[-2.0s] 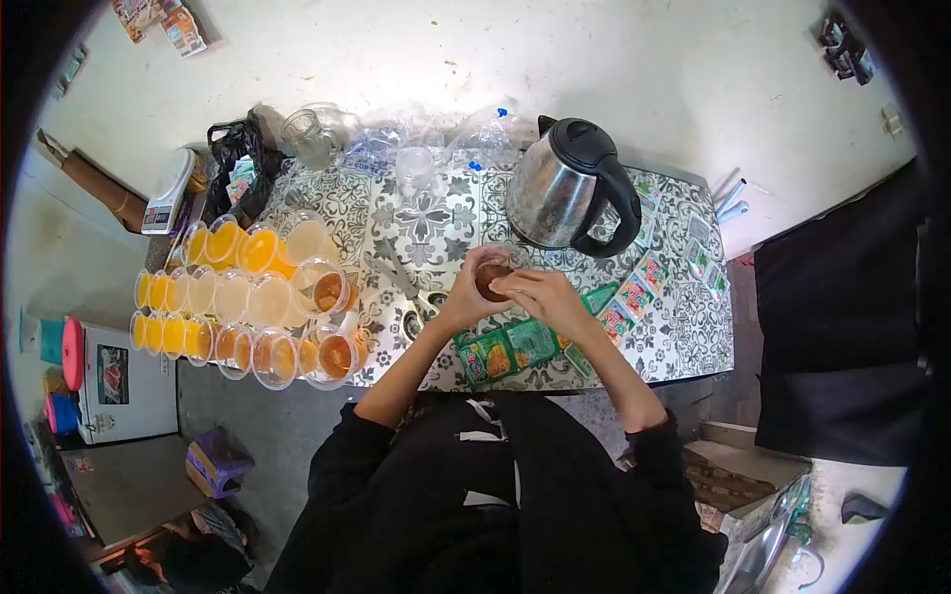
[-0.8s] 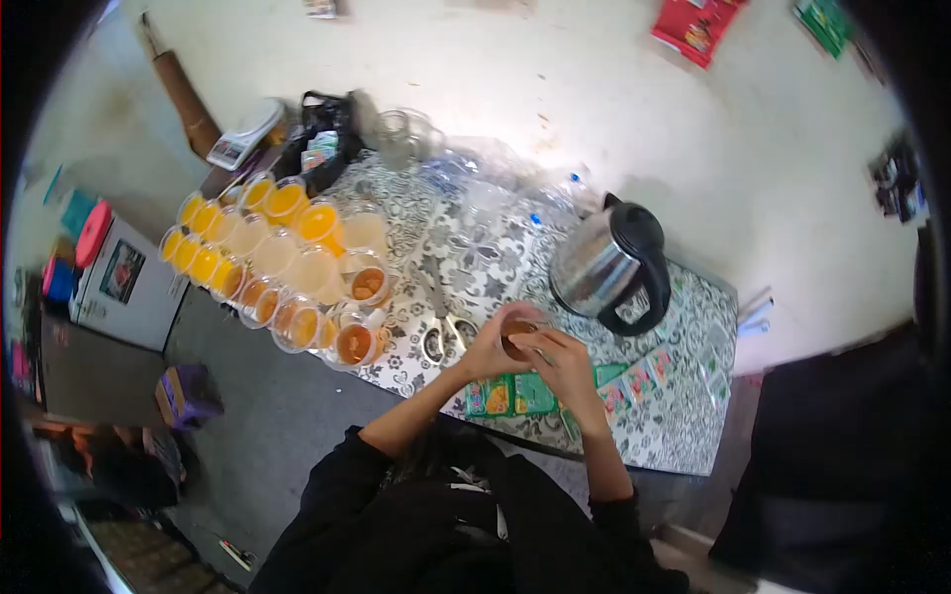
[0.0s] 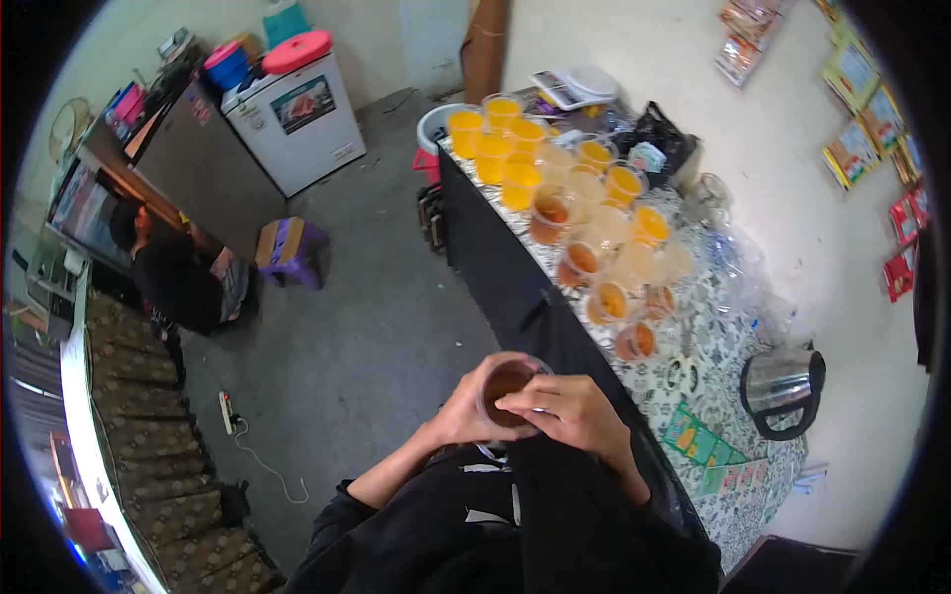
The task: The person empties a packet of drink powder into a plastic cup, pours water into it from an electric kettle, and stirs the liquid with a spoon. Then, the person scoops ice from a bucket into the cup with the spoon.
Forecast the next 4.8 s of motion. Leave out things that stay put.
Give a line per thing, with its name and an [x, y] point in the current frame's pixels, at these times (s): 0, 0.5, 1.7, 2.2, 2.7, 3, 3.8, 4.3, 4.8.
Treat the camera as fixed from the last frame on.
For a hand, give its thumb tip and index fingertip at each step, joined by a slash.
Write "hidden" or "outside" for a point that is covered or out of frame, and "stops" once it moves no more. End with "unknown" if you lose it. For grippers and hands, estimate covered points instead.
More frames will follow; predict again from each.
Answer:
clear plastic cup with brown drink: [513, 392] [328, 281] [340, 69] [399, 71] [406, 96] [407, 96] [437, 117] stops
metal spoon: [535, 410] [320, 265] [420, 78] [446, 130] [465, 141] [467, 142] [472, 145] [469, 120] [468, 119]
left hand: [529, 427]/[528, 359] [351, 294]/[317, 258] [343, 76]/[344, 61] [402, 78]/[402, 65] [410, 104]/[406, 88] [410, 105]/[408, 88] [438, 123]/[439, 112] [445, 126]/[444, 115] [444, 119]/[444, 108]
right hand: [521, 414]/[504, 402] [344, 290]/[324, 279] [428, 81]/[427, 84] [452, 131]/[451, 137] [470, 137]/[472, 143] [464, 145]/[462, 150] [482, 146]/[478, 149] [482, 118]/[478, 122] [473, 120]/[473, 124]

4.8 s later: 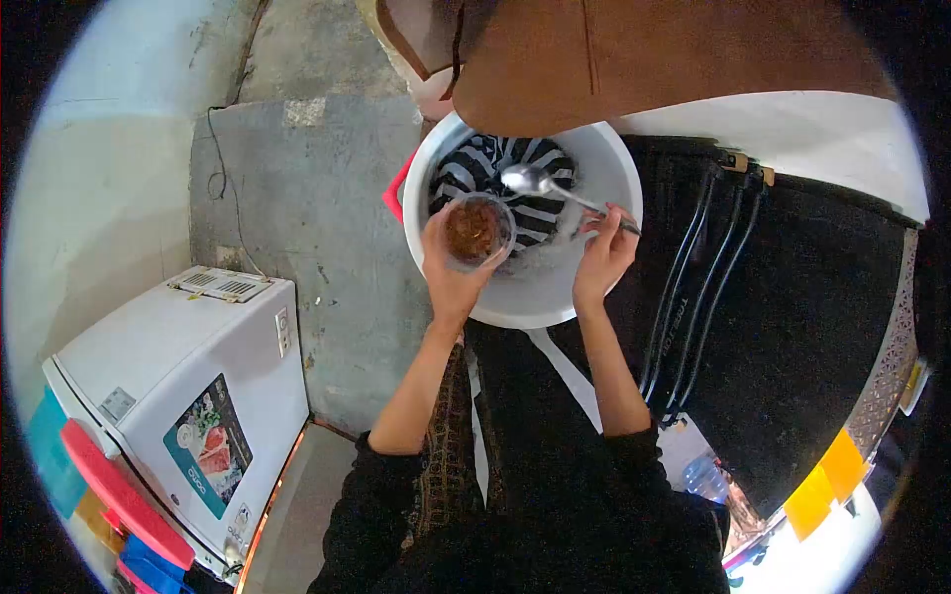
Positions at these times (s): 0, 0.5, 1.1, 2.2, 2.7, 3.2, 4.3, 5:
clear plastic cup with brown drink: [477, 232] [446, 265] [462, 259] [477, 243] [480, 238] [479, 265] [475, 271] [470, 266]
metal spoon: [565, 195] hidden hidden [549, 190] [547, 223] [542, 186] hidden [538, 196]
left hand: [504, 251]/[448, 206] [478, 285]/[412, 244] [490, 279]/[430, 234] [501, 268]/[458, 218] [503, 260]/[463, 208] [501, 290]/[458, 235] [495, 298]/[452, 240] [492, 290]/[449, 235]
right hand: [612, 212]/[601, 210] [558, 176]/[558, 176] [535, 191]/[532, 193] [589, 193]/[577, 196] [601, 227]/[587, 226] [576, 198]/[569, 195] [500, 193]/[504, 196] [561, 187]/[547, 193]

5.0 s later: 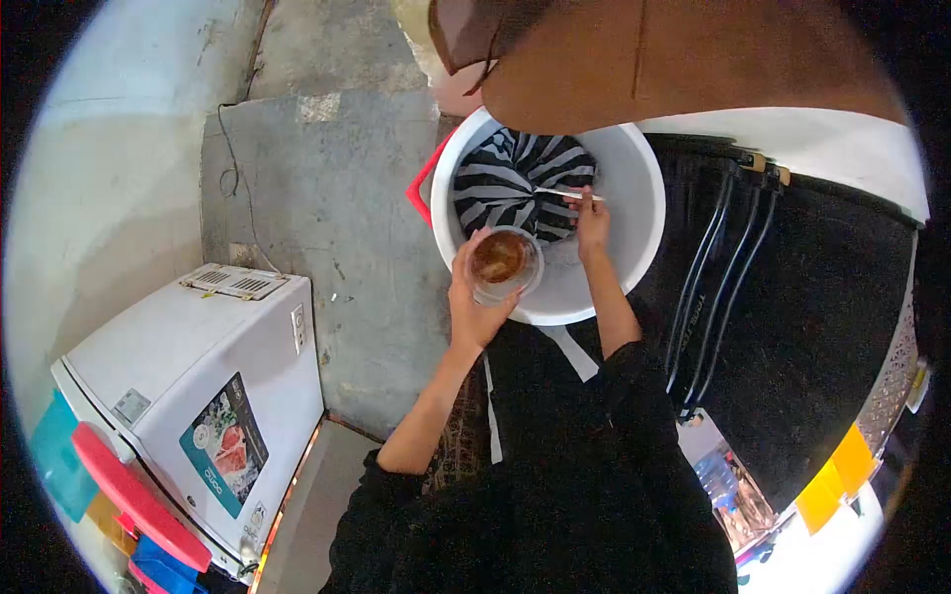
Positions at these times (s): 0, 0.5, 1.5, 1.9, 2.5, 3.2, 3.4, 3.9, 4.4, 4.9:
clear plastic cup with brown drink: [502, 263] [516, 255] [504, 267] [509, 272] [512, 275] [518, 267] [522, 256] [521, 235] [519, 261] [512, 275]
metal spoon: [562, 193] [573, 185] hidden hidden hidden [535, 202] [550, 198] [591, 207] [560, 192] [545, 198]
left hand: [524, 288]/[481, 232] [540, 281]/[494, 226] [525, 291]/[480, 238] [533, 300]/[482, 244] [534, 303]/[485, 247] [533, 291]/[497, 238] [539, 282]/[503, 230] [542, 254]/[504, 211] [537, 283]/[498, 234] [532, 298]/[482, 249]
right hand: [585, 184]/[570, 189] [608, 191]/[594, 189] [554, 191]/[554, 190] [527, 225]/[521, 221] [539, 189]/[539, 187] [567, 189]/[552, 197] [585, 186]/[571, 195] [646, 204]/[626, 206] [604, 196]/[588, 196] [537, 192]/[530, 195]

